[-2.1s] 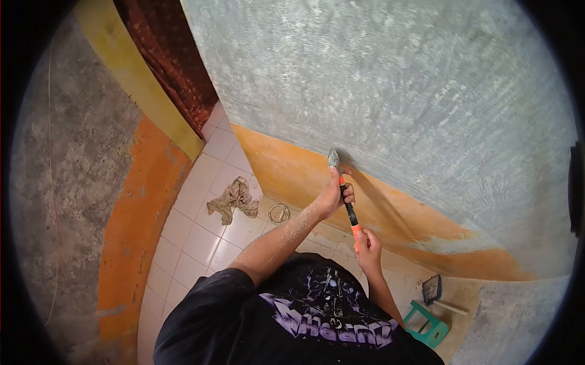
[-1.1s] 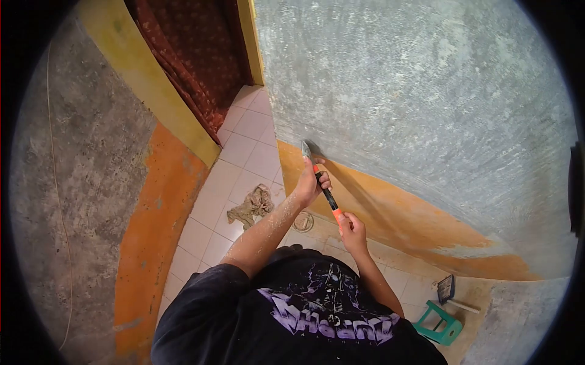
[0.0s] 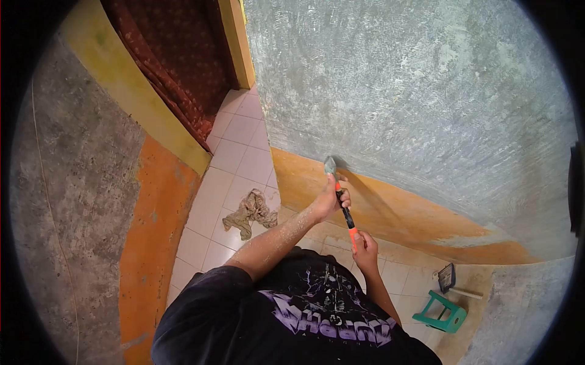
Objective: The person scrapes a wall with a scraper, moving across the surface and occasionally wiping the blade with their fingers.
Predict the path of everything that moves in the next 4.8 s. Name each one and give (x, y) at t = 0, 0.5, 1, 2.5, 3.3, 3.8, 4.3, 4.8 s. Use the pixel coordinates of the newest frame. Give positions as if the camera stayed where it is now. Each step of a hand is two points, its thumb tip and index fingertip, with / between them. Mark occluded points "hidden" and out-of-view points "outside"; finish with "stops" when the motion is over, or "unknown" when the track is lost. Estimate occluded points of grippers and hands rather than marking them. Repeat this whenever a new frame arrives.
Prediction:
orange and black long-handled scraper: (344, 205) (316, 194) (315, 194) (300, 190) (291, 189) (280, 188) (350, 259) (409, 292)
left hand: (329, 172)/(346, 181) (294, 163)/(314, 169) (294, 161)/(313, 168) (278, 157)/(299, 163) (270, 156)/(291, 163) (256, 156)/(274, 164) (343, 230)/(352, 240) (414, 268)/(416, 276)
right hand: (355, 234)/(352, 235) (332, 220)/(329, 221) (329, 220)/(328, 221) (317, 217)/(316, 218) (304, 216)/(305, 218) (295, 218)/(297, 217) (356, 285)/(353, 287) (406, 312)/(400, 313)

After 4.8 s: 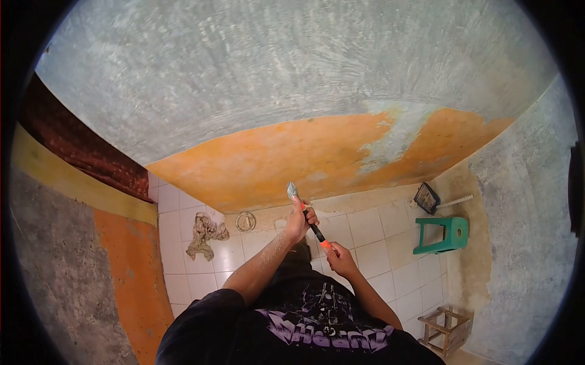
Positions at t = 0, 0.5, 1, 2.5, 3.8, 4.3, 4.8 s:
orange and black long-handled scraper: (312, 224) (357, 175) (393, 148) (399, 139) (385, 141) stops
left hand: (293, 195)/(309, 204) (341, 145)/(355, 155) (378, 120)/(392, 131) (377, 116)/(392, 120) (363, 116)/(379, 122) (372, 115)/(387, 120) (368, 117)/(384, 122)
right hand: (326, 248)/(324, 252) (366, 205)/(364, 205) (406, 176)/(403, 181) (415, 157)/(415, 168) (405, 159)/(403, 169) (411, 158)/(409, 170) (409, 159)/(408, 170)

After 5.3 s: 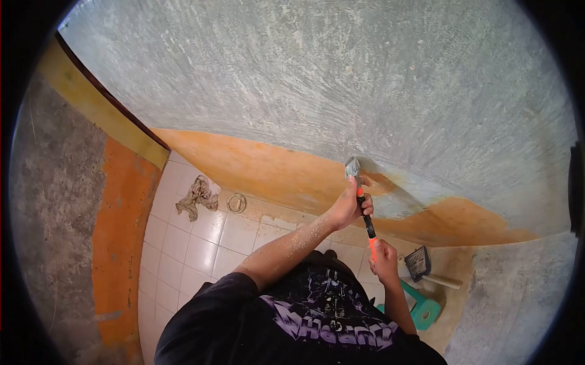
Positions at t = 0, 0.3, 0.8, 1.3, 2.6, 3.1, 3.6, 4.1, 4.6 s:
orange and black long-handled scraper: (365, 210) (366, 212) (355, 206) (365, 211) (342, 197) (367, 208) (363, 207) (357, 208) (336, 197)
left hand: (351, 174)/(370, 187) (352, 174)/(370, 187) (341, 171)/(360, 182) (350, 174)/(370, 187) (317, 164)/(341, 169) (352, 174)/(373, 184) (345, 173)/(366, 182) (338, 171)/(360, 181) (314, 164)/(337, 172)
right hand: (378, 240)/(372, 251) (376, 242)/(370, 253) (370, 237)/(364, 248) (378, 239)/(371, 251) (361, 224)/(357, 233) (383, 238)/(376, 247) (376, 236)/(371, 246) (370, 236)/(364, 247) (354, 227)/(348, 235)

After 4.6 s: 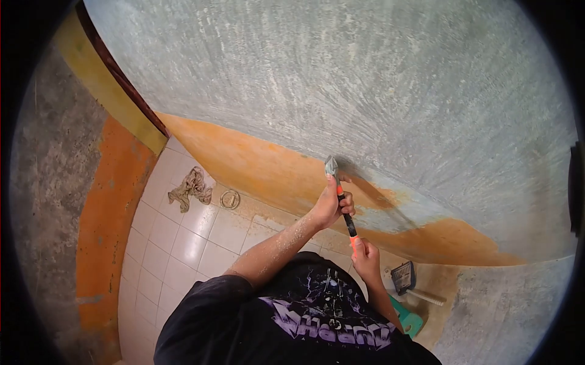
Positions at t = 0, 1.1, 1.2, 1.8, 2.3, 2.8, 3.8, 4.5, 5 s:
orange and black long-handled scraper: (345, 208) (312, 193) (306, 191) (310, 198) (311, 195) (298, 193) (282, 185) (254, 172) (217, 157)
left hand: (329, 173)/(349, 183) (290, 157)/(315, 167) (285, 155)/(310, 164) (288, 160)/(310, 169) (290, 158)/(311, 167) (278, 154)/(300, 166) (261, 149)/(285, 161) (233, 138)/(257, 149) (197, 125)/(217, 133)
right hand: (358, 238)/(351, 246) (328, 224)/(323, 235) (323, 222)/(319, 232) (323, 231)/(318, 237) (328, 229)/(320, 232) (312, 228)/(305, 231) (296, 220)/(291, 225) (271, 203)/(268, 211) (231, 181)/(230, 190)

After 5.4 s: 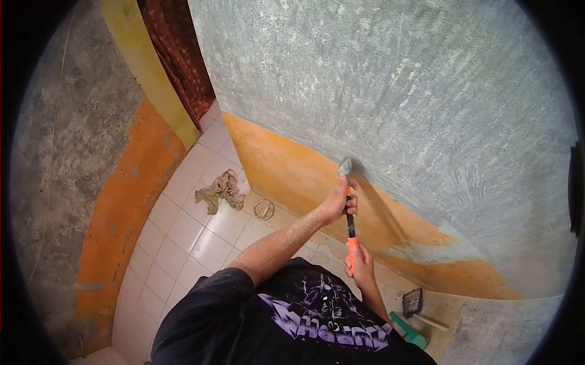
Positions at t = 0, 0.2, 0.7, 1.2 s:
orange and black long-handled scraper: (349, 211) (364, 223) (367, 222) (349, 211)
left hand: (342, 174)/(356, 189) (360, 185)/(370, 202) (361, 185)/(373, 201) (341, 173)/(354, 189)
right hand: (355, 245)/(348, 247) (369, 255)/(360, 254) (372, 251)/(364, 251) (356, 241)/(349, 242)

